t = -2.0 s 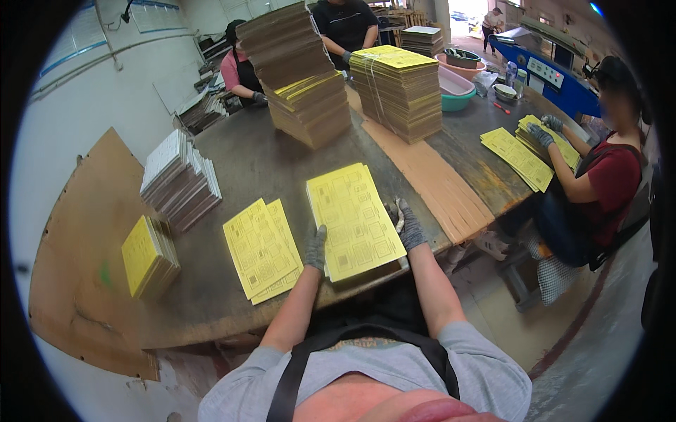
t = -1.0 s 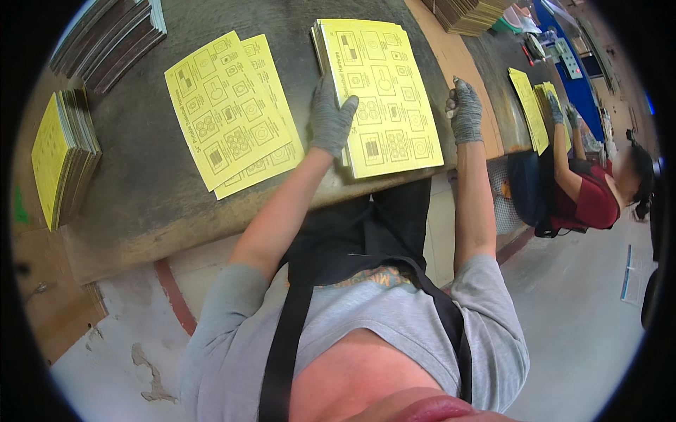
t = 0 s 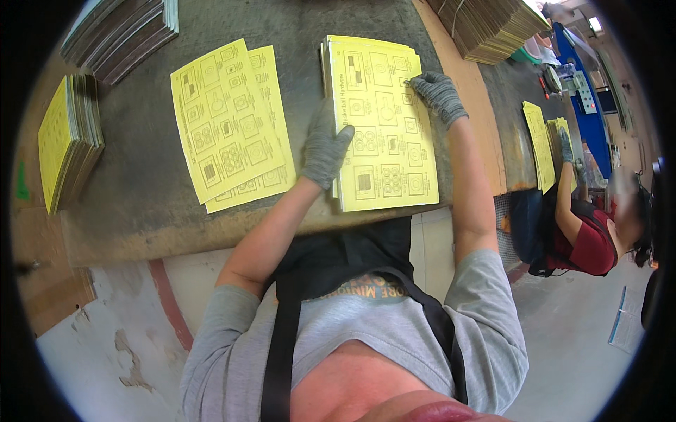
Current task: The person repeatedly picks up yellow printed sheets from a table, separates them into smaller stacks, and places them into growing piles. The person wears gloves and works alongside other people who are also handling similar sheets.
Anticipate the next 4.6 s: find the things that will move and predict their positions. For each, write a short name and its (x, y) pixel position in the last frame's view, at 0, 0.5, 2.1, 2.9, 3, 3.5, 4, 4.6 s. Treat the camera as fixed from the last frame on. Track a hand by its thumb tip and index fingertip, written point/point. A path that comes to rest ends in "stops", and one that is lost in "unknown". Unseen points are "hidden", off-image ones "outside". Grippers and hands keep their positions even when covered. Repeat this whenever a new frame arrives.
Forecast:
small pointed hand tool: (409, 82) (410, 82) (403, 136) (403, 147) (401, 148) (433, 143) (440, 139) (421, 144)
yellow printed sheet: (383, 122) (383, 122) (383, 122) (383, 122) (383, 122) (379, 120) (387, 106) (371, 113)
left hand: (350, 129)/(337, 100) (350, 128)/(334, 100) (350, 125)/(333, 99) (351, 123)/(334, 97) (351, 123)/(334, 98) (357, 131)/(331, 106) (356, 116)/(341, 101) (328, 117)/(318, 106)
right hand: (411, 81)/(413, 85) (410, 81)/(414, 84) (404, 135)/(405, 136) (406, 148)/(407, 148) (402, 146)/(406, 146) (430, 145)/(435, 138) (433, 142)/(438, 134) (419, 146)/(423, 137)

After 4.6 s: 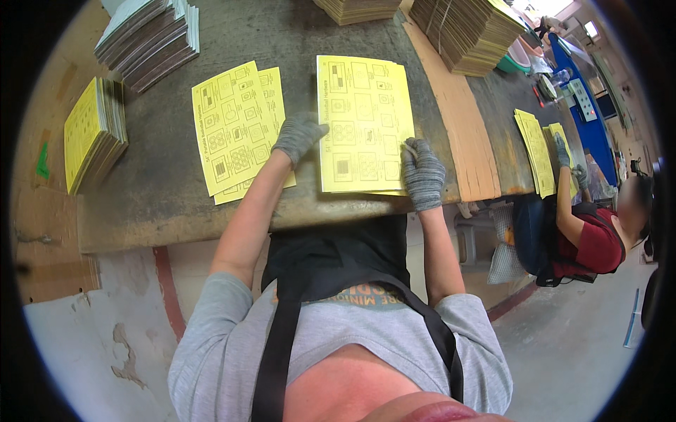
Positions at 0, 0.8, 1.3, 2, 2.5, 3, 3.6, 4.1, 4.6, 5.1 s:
small pointed hand tool: (409, 149) (401, 88) (397, 85) (399, 89) (392, 122) (391, 132) (393, 141) (407, 141) (421, 141) (436, 124)
yellow printed sheet: (363, 123) (234, 132) stops
yellow printed sheet: hidden (371, 125) (371, 125) (371, 125) (371, 125) (371, 125) (371, 125) (371, 125) (370, 123) (303, 102)
left hand: (326, 128)/(318, 120) (338, 111)/(321, 90) (343, 118)/(327, 98) (345, 116)/(328, 95) (345, 111)/(329, 93) (346, 110)/(330, 92) (343, 110)/(330, 91) (345, 110)/(327, 90) (354, 127)/(326, 107) (263, 108)/(254, 98)
right hand: (407, 150)/(411, 142) (401, 87)/(405, 87) (395, 88)/(398, 87) (397, 89)/(400, 89) (393, 122)/(396, 121) (392, 130)/(394, 134) (397, 141)/(399, 143) (378, 142)/(379, 139) (415, 144)/(420, 138) (429, 127)/(434, 123)

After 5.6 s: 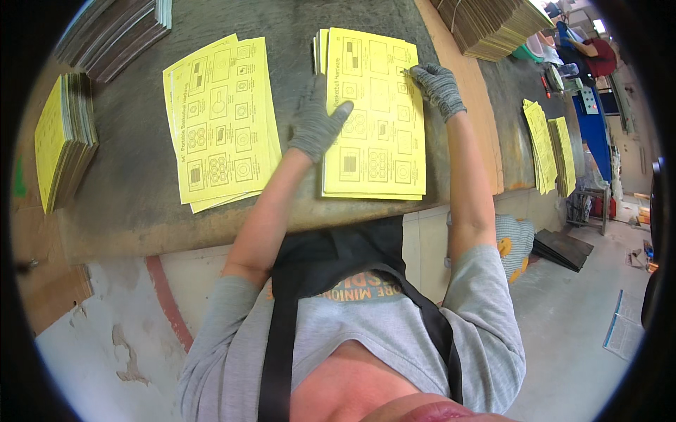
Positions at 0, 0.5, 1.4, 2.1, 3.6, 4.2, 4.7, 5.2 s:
small pointed hand tool: (409, 71) hidden hidden (414, 105) hidden (404, 132) (416, 140) (428, 148)
left hand: (342, 105)/(319, 76) (343, 113)/(323, 83) (345, 112)/(324, 83) (345, 104)/(327, 77) (345, 101)/(325, 74) (354, 101)/(332, 73) (351, 102)/(329, 73) (351, 117)/(325, 95)
right hand: (411, 69)/(412, 73) (399, 71)/(401, 72) (404, 68)/(406, 69) (414, 108)/(414, 108) (387, 120)/(393, 116) (406, 132)/(408, 133) (387, 130)/(389, 128) (422, 153)/(429, 144)

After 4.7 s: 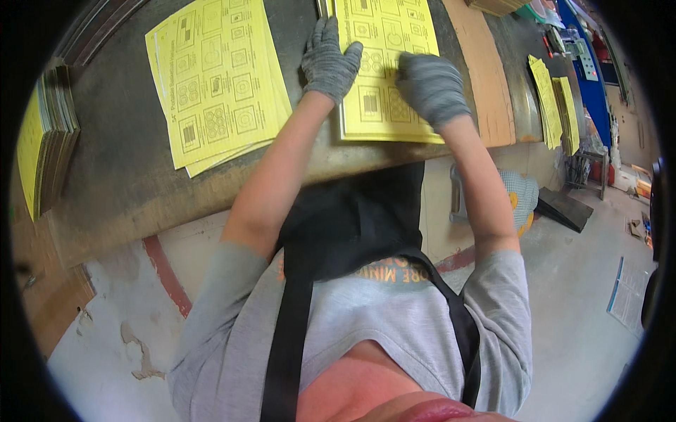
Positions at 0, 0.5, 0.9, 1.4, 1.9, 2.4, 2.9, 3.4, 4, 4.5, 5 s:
small pointed hand tool: (430, 85) (442, 94) (431, 90) (421, 85) (417, 89) (410, 20) (411, 20) (411, 21) (408, 45) (403, 69) (402, 67)
yellow printed sheet: (389, 56) (389, 56) (387, 50) (369, 46) (206, 54) (193, 84) stops
left hand: (358, 47)/(331, 18) (360, 61)/(328, 41) (353, 59)/(321, 34) (316, 49)/(308, 42) (156, 78)/(151, 73) (345, 50)/(320, 22) (346, 55)/(322, 29) (347, 54)/(322, 26) (349, 49)/(323, 24) stops
right hand: (401, 73)/(402, 72) (436, 99)/(442, 90) (428, 92)/(431, 86) (419, 88)/(422, 79) (418, 93)/(420, 86) (413, 19)/(415, 20) (407, 15)/(409, 15) (411, 20)/(411, 26) (405, 18)/(408, 17) (409, 69)/(409, 73) (405, 70)/(406, 70)

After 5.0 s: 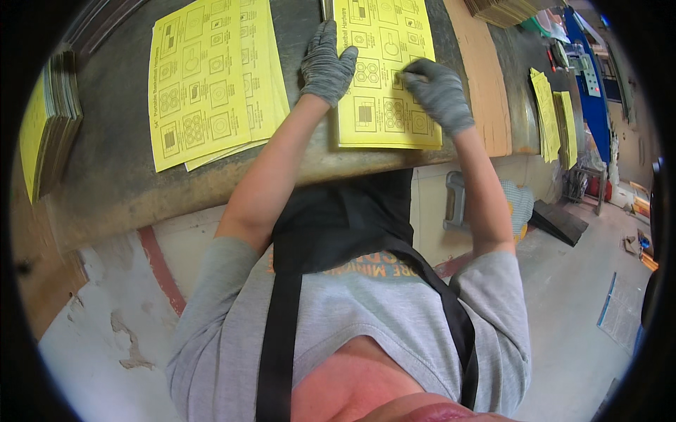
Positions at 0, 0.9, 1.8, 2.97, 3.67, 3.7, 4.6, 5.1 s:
small pointed hand tool: (401, 74) (442, 87) (445, 88) hidden (415, 28) (416, 27) (406, 76) (410, 81)
yellow printed sheet: (387, 63) (387, 63) (220, 30) (196, 65) stops
left hand: (354, 49)/(330, 23) (353, 60)/(325, 36) (175, 55)/(163, 45) (354, 55)/(326, 27) (356, 52)/(327, 23) (356, 52)/(327, 24) (358, 45)/(330, 18) unknown
right hand: (404, 77)/(406, 77) (430, 90)/(437, 84) (435, 80)/(442, 72) (410, 25)/(412, 25) (416, 28)/(417, 30) (416, 27)/(418, 29) (410, 77)/(411, 81) (410, 81)/(410, 82)

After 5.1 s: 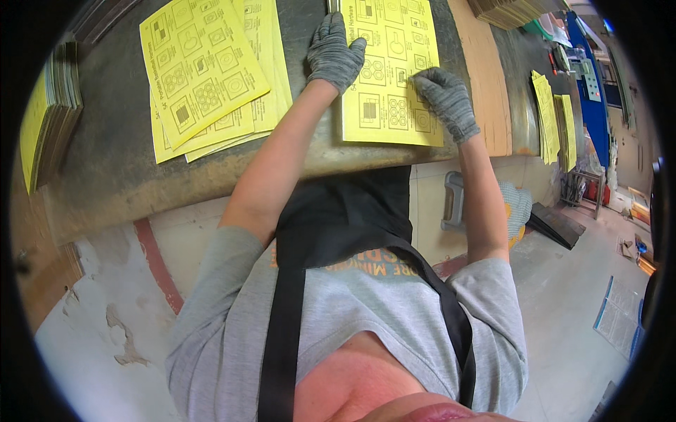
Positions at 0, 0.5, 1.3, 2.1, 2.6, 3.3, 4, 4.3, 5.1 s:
small pointed hand tool: (413, 78) (420, 81) (430, 86) (413, 85) (416, 85) (411, 25) stops
yellow printed sheet: (391, 60) (391, 60) (394, 52) (374, 55) (254, 31) (194, 68) stops
right hand: (413, 78)/(413, 79) (402, 81)/(403, 84) (427, 86)/(432, 84) (412, 86)/(418, 79) (414, 86)/(420, 81) (414, 25)/(416, 25) (409, 21)/(412, 21) (410, 24)/(411, 28) (410, 25)/(410, 30)

